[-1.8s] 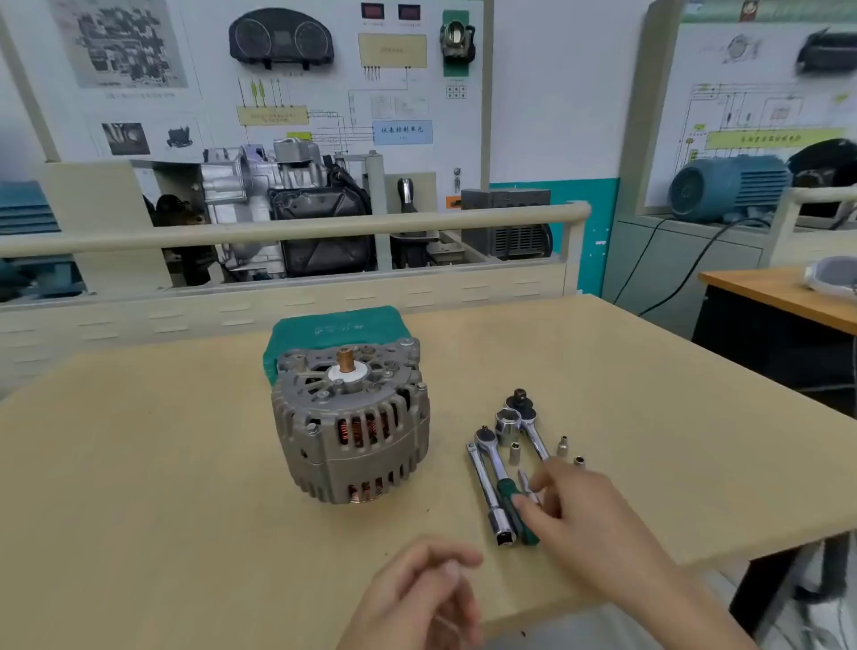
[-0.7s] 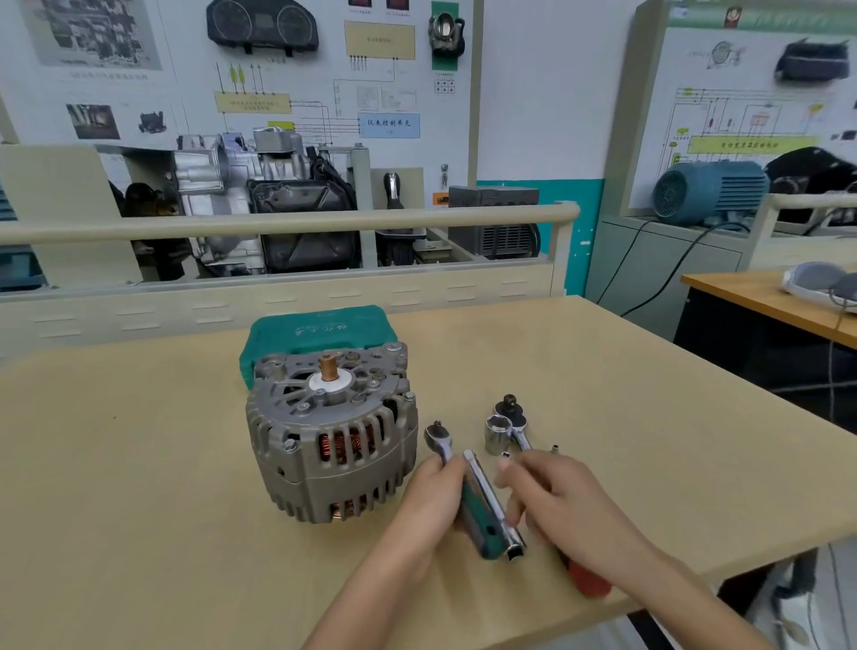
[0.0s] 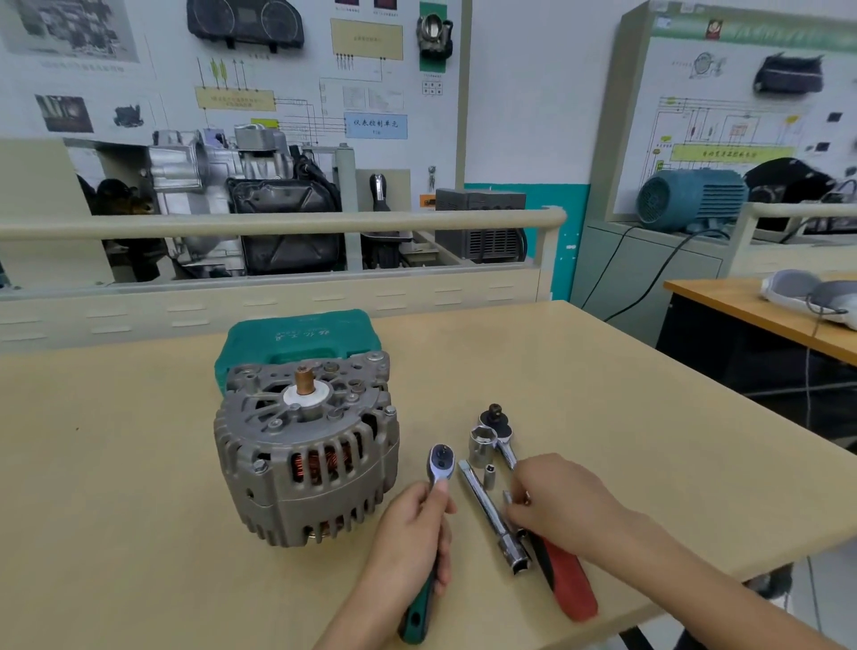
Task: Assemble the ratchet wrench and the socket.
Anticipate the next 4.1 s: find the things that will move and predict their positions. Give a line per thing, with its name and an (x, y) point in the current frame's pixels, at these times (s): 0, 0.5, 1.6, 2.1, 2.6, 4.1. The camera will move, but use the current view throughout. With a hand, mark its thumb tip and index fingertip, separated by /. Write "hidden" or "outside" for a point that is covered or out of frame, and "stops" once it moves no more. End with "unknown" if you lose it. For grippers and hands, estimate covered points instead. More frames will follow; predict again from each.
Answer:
short chrome extension bar: (512, 508) (513, 487) hidden hidden (470, 505) (473, 456)
left hand: (440, 476)/(448, 512) (432, 476)/(442, 512) (433, 486)/(444, 514) (434, 483)/(447, 505) (461, 472)/(461, 475) (454, 464)/(462, 444)
right hand: (506, 494)/(527, 500) (499, 464)/(525, 481) (485, 467)/(507, 472) (480, 471)/(472, 464) (461, 459)/(431, 484) (465, 445)/(461, 473)

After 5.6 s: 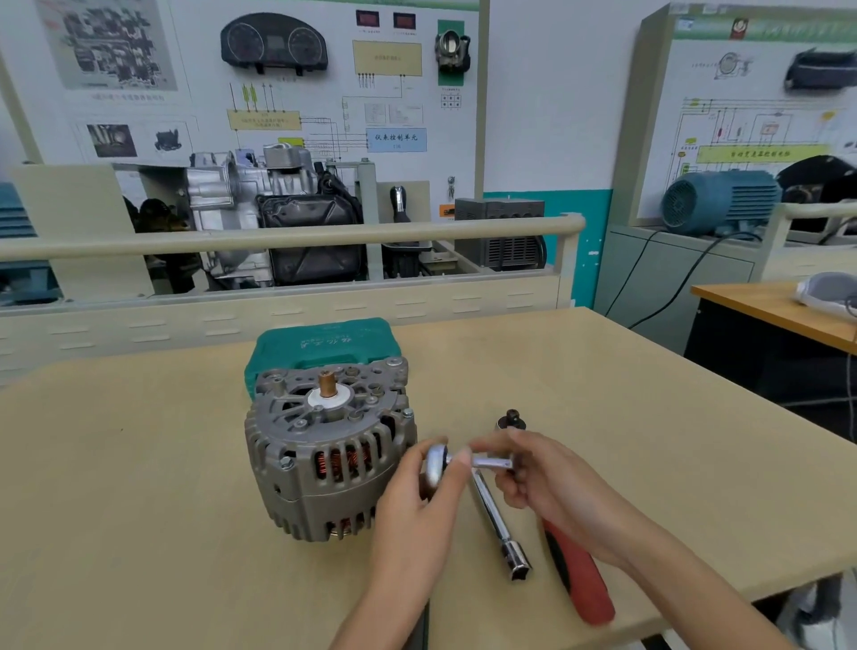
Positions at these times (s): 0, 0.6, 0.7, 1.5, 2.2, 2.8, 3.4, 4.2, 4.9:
green-handled ratchet wrench: (426, 550) (416, 543) (416, 544) (411, 558) (405, 556) (397, 562) (501, 610) (331, 570) (314, 576)
short chrome extension bar: (479, 461) (465, 451) (464, 451) (450, 448) (443, 451) (474, 489) (520, 543) (413, 464) (391, 473)
small chrome socket: (514, 462) (493, 449) (490, 448) (474, 437) (457, 436) hidden hidden (452, 459) (428, 470)
left hand: (462, 446)/(460, 447) (455, 442)/(447, 464) (454, 440)/(445, 462) (448, 448)/(433, 473) (453, 466)/(434, 483) (487, 503)/(475, 479) (493, 542)/(480, 562) (385, 447)/(378, 484) (382, 460)/(368, 490)
right hand: (504, 431)/(465, 456) (490, 438)/(469, 431) (487, 438)/(469, 431) (470, 425)/(456, 414) (447, 416)/(446, 408) (444, 463)/(462, 462) (522, 419)/(548, 417) (452, 463)/(405, 441) (431, 467)/(421, 471)

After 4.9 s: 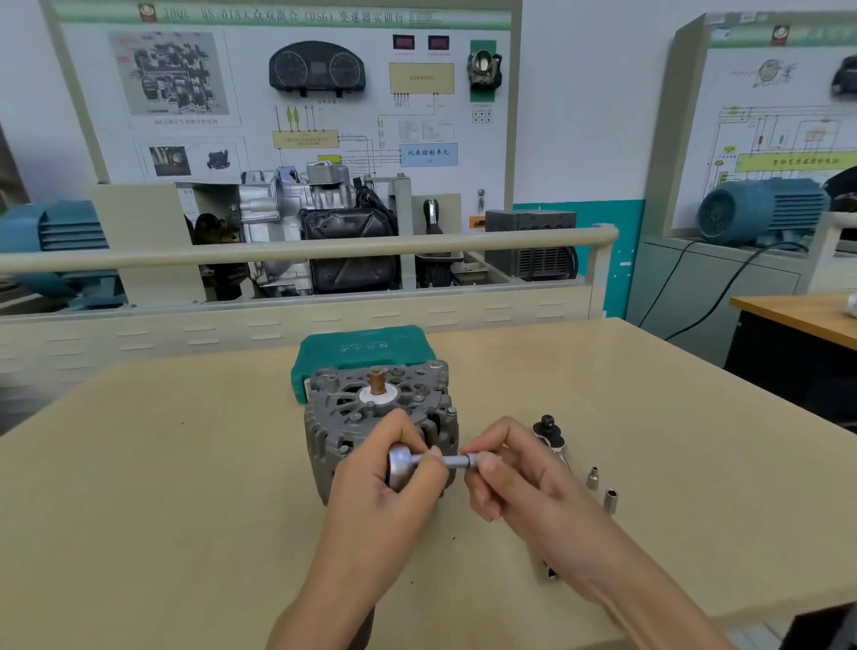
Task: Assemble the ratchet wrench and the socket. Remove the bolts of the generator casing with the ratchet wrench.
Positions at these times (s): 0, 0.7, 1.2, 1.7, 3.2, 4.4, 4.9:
green-handled ratchet wrench: (379, 547) (491, 499) (430, 351) (419, 365) (448, 342) (452, 387) (376, 341)
short chrome extension bar: (443, 461) (392, 414) (357, 381) (354, 401) (365, 432) hidden (352, 413)
small chrome socket: (475, 461) (400, 437) (343, 419) (344, 436) (365, 447) hidden (352, 448)
left hand: (436, 448)/(425, 474) (420, 408)/(440, 367) (283, 405)/(309, 387) (356, 450)/(360, 399) (368, 421)/(395, 419) (353, 438)/(363, 458) (358, 425)/(379, 445)
right hand: (478, 458)/(468, 462) (432, 427)/(438, 457) (358, 341)/(430, 374) (352, 356)/(419, 389) (335, 356)/(363, 382) (321, 347)/(332, 368) (310, 338)/(328, 384)

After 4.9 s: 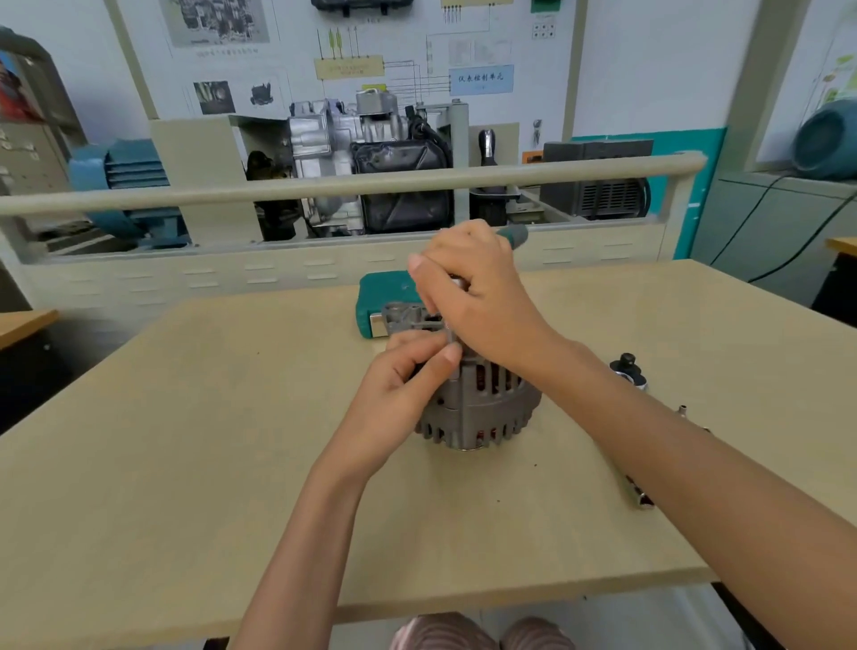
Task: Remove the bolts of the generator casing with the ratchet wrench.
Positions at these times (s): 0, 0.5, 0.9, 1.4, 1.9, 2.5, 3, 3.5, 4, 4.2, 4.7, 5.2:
green-handled ratchet wrench: (482, 257) (535, 260) (473, 255) (532, 261) (536, 259) (463, 256) (450, 268) (538, 261) (539, 260) (547, 263) (571, 277) (481, 258)
left hand: (458, 346)/(476, 368) (462, 355)/(480, 368) (474, 343)/(490, 334) (464, 349)/(484, 342) (466, 356)/(480, 344) (474, 358)/(485, 344) (468, 360)/(483, 345) (469, 365)/(483, 343) (476, 360)/(483, 354) (473, 362)/(481, 344) (462, 365)/(486, 361) (489, 359)/(486, 342)
right hand: (413, 253)/(429, 303) (419, 258)/(439, 291) (425, 255)/(439, 311) (420, 250)/(443, 289) (432, 257)/(449, 291) (404, 253)/(442, 313) (385, 259)/(436, 313) (427, 252)/(451, 290) (428, 254)/(461, 293) (430, 258)/(457, 288) (435, 261)/(466, 295) (407, 256)/(437, 309)

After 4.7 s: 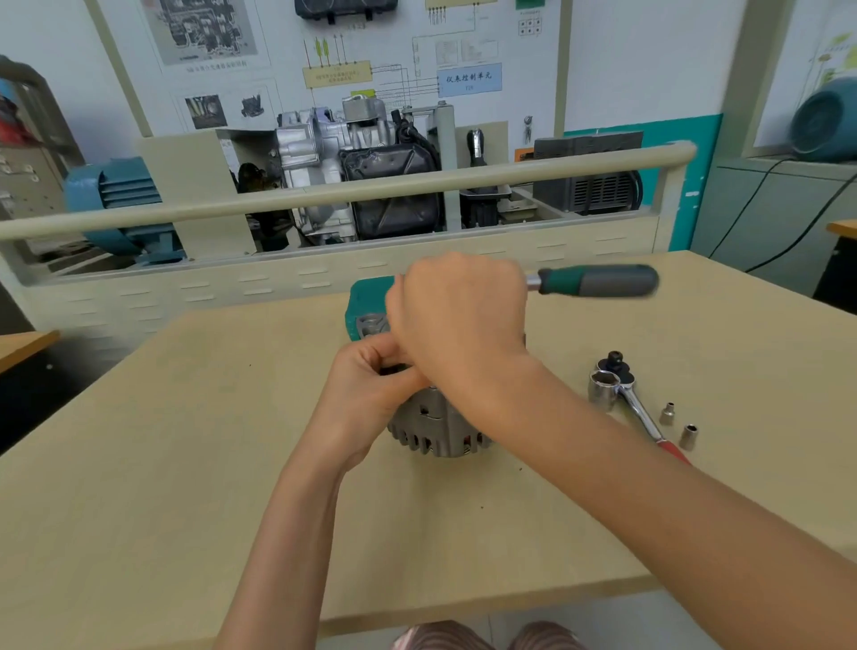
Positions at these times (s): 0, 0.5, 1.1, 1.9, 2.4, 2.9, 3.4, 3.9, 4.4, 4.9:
green-handled ratchet wrench: (536, 281) (446, 266) (442, 267) (449, 267) (533, 274) (489, 255) (528, 272) (513, 266) (453, 268) (483, 254)
left hand: (436, 373)/(454, 369) (455, 367)/(454, 350) (446, 363)/(454, 352) (449, 364)/(451, 352) (437, 366)/(445, 350) (445, 369)/(455, 363) (446, 371)/(461, 365) (444, 363)/(462, 356) (450, 366)/(464, 356) (440, 358)/(460, 361)
right hand: (402, 270)/(430, 305) (372, 267)/(405, 318) (365, 272)/(373, 315) (382, 267)/(412, 312) (429, 273)/(432, 299) (383, 267)/(405, 304) (405, 267)/(430, 300) (396, 267)/(418, 294) (373, 275)/(421, 318) (381, 266)/(387, 275)

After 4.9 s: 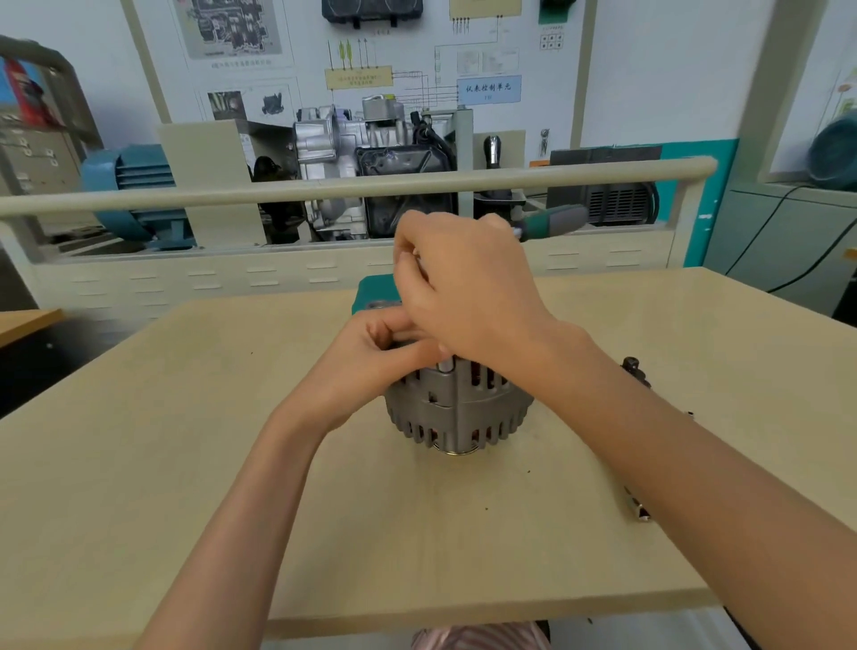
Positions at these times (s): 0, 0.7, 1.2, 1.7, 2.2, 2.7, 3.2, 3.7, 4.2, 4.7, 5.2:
green-handled ratchet wrench: (506, 233) (529, 245) (558, 242) (544, 240) (567, 239) (465, 249) (569, 235) (479, 247) (556, 236) (481, 250) (555, 235)
small chrome socket: (445, 363) (447, 367) (461, 365) (475, 362) (475, 364) (474, 365) (476, 363) (477, 362) (477, 363) (478, 365) hidden
left hand: (453, 342)/(477, 341) (454, 343)/(470, 355) (481, 339)/(507, 351) (477, 334)/(497, 352) (456, 352)/(474, 386) (488, 338)/(499, 326) (456, 357)/(473, 382) (485, 335)/(502, 323) (468, 348)/(493, 363) (497, 332)/(514, 332) (482, 341)/(504, 329)
right hand: (398, 239)/(403, 251) (420, 233)/(427, 221) (444, 229)/(461, 215) (410, 253)/(438, 261) (441, 254)/(452, 237) (405, 232)/(430, 282) (444, 249)/(448, 247) (430, 230)/(454, 284) (430, 241)/(443, 265) (422, 231)/(449, 287) (427, 244)/(440, 263)

